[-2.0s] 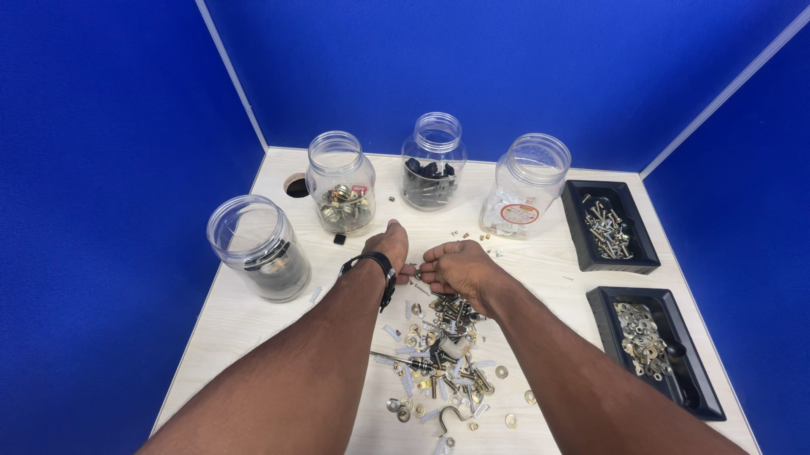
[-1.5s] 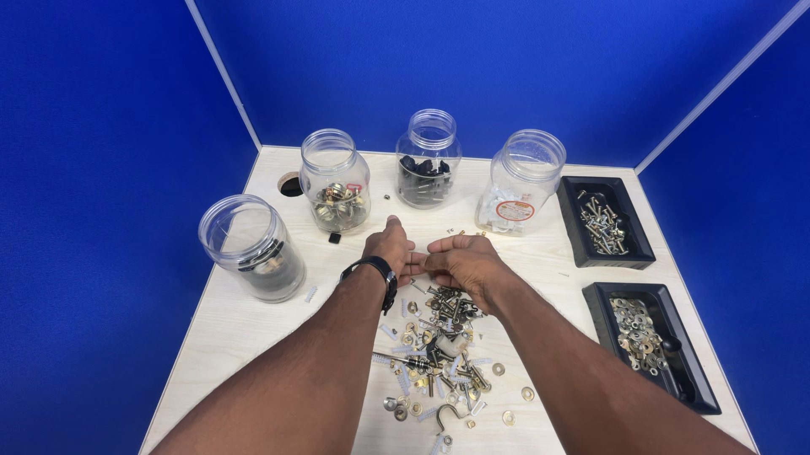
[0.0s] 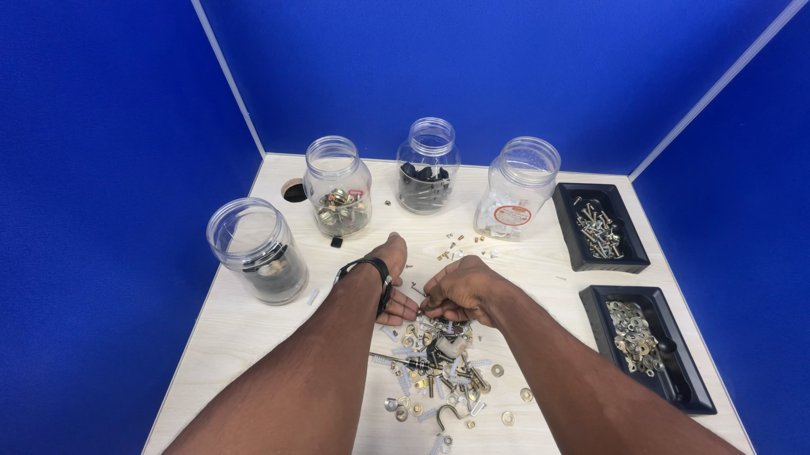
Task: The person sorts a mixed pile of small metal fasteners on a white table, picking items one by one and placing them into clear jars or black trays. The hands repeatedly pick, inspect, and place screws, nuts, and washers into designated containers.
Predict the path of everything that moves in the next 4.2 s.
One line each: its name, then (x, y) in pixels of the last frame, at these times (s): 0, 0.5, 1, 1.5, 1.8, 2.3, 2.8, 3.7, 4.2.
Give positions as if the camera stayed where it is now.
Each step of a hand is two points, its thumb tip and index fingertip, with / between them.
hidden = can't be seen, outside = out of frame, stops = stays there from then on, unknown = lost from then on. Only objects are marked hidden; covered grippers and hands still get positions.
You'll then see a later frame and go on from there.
bunch of small metal nuts and washers: (423, 306) (423, 295) (453, 277) (482, 259) (542, 266) hidden hidden hidden hidden
left hand: (394, 231)/(397, 266) (385, 235)/(397, 274) (408, 208)/(433, 244) (464, 222)/(481, 253) (537, 222)/(547, 258) (677, 261)/(672, 287) (576, 256)/(555, 278) (476, 231)/(477, 266) (482, 238)/(487, 279)
right hand: (429, 301)/(431, 292) (427, 290)/(425, 285) (438, 253)/(436, 252) (489, 265)/(486, 265) (554, 265)/(546, 270) (664, 285)/(665, 314) (604, 289)/(594, 292) (510, 298)/(497, 296) (498, 304)/(497, 300)

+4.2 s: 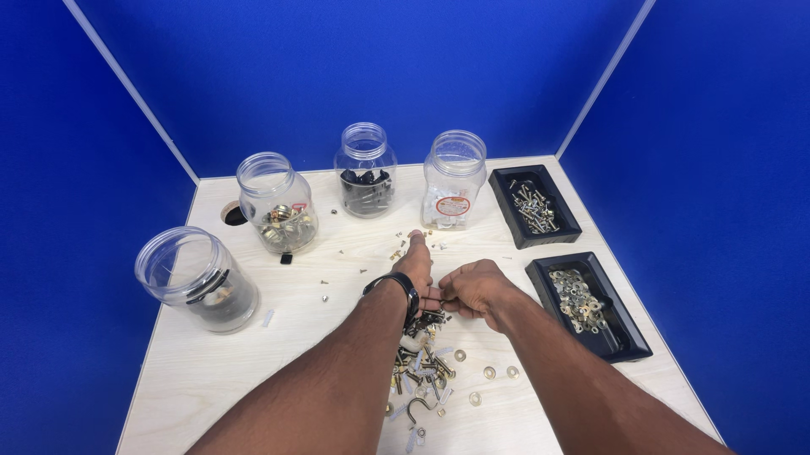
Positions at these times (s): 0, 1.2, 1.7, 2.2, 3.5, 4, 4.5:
bunch of small metal screws: (442, 296) (413, 258) (418, 264) (421, 266) hidden hidden hidden
left hand: (418, 231)/(432, 270) (379, 220)/(394, 243) (382, 216)/(396, 241) (389, 216)/(399, 246) (366, 202)/(384, 230) (369, 193)/(385, 225) (363, 192)/(385, 220)
right hand: (442, 292)/(441, 289) (418, 262)/(418, 258) (427, 270)/(418, 266) (427, 267)/(424, 265) (406, 256)/(412, 228) (404, 263)/(406, 231) (399, 267)/(401, 234)

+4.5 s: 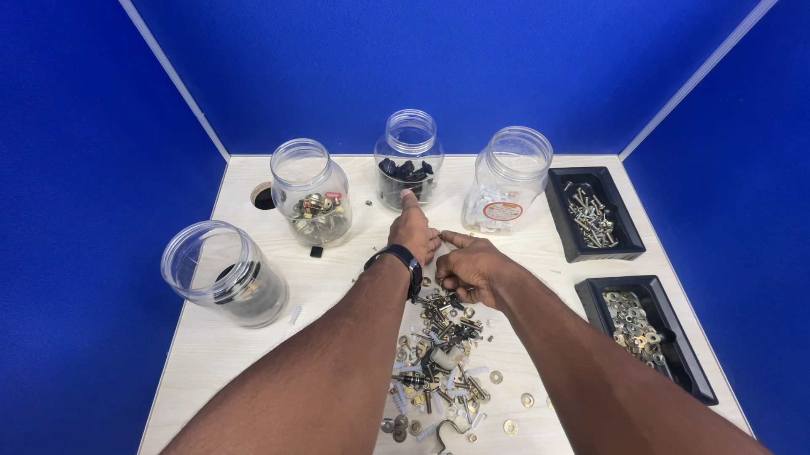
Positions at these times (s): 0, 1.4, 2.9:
bunch of small metal screws: hidden (538, 256) (603, 216)
left hand: (405, 188)/(424, 217) (501, 205)/(529, 235) (597, 193)/(588, 224)
right hand: (439, 275)/(441, 236) (544, 255)/(547, 257) (598, 227)/(590, 228)

